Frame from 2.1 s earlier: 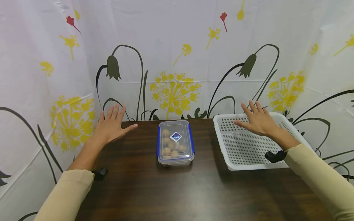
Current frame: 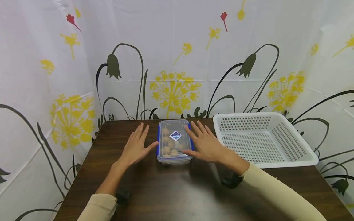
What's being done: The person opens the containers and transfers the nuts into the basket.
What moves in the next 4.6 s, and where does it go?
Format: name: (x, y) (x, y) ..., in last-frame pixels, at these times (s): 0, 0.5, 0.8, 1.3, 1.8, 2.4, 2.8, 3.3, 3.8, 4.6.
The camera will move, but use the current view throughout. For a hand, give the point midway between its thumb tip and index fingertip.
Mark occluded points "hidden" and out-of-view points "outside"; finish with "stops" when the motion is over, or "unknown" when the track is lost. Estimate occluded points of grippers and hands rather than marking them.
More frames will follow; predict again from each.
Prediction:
left hand: (146, 133) (150, 135) (149, 135) (151, 136) (152, 135) (151, 136) (151, 137) (148, 137) (150, 135) (170, 135)
right hand: (177, 138) (169, 140) (167, 140) stops

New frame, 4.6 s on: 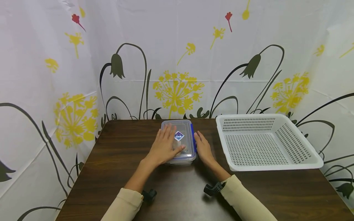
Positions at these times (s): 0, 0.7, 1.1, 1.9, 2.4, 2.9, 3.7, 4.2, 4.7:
clear plastic lid with blue rim: (178, 139) (178, 139) (178, 139) (178, 139) (178, 139) (178, 139) (177, 140) (177, 139) (177, 132)
left hand: (173, 135) (177, 139) (177, 140) (177, 140) (176, 139) (164, 131) (158, 134) (158, 132) (156, 126)
right hand: (189, 132) (186, 134) (187, 134) (189, 136) (190, 135) (184, 132) (180, 133) (181, 131) (182, 126)

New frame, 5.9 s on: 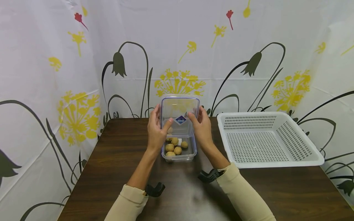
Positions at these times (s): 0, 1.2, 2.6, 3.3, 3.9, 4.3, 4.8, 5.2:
clear plastic lid with blue rim: (180, 117) (178, 122) (163, 129) (144, 135) (133, 141) (130, 147) (130, 152) (131, 153)
left hand: (159, 111) (157, 111) (147, 120) (129, 127) (118, 132) (116, 137) (117, 143) unknown
right hand: (186, 108) (186, 114) (165, 126) (147, 140) (133, 150) (130, 154) (132, 158) (133, 159)

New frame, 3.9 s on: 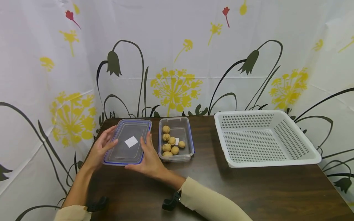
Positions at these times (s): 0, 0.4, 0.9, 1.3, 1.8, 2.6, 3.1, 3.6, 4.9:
clear plastic lid with blue rim: (129, 142) (126, 147) (126, 152) stops
left hand: (113, 132) (111, 138) (113, 143) unknown
right hand: (129, 150) (127, 155) (128, 158) (129, 160) (126, 155) (147, 141) (169, 138) (175, 139) (174, 144)

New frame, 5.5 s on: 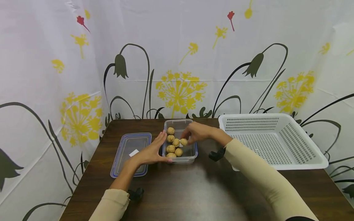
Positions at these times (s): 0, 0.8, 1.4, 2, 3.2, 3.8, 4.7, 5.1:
round tan walnut: (184, 142) (199, 132) (220, 123) (233, 129) (234, 137) stops
right hand: (177, 142) (192, 133) (213, 124) (226, 130) (228, 136) (227, 127) (203, 124) (191, 130)

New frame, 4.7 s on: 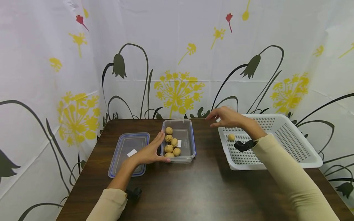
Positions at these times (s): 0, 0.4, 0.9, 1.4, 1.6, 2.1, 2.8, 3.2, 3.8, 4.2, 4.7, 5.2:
round tan walnut: (176, 152) (176, 152) (176, 152) (176, 152) (176, 152) (176, 152) (178, 151) (179, 147) (182, 141) (186, 136) (197, 129) (210, 124)
right hand: (201, 124) (189, 129) (178, 138) (174, 146) (173, 149) (171, 153) (171, 152) (172, 148) (175, 140) (180, 136) (190, 129) (203, 124)

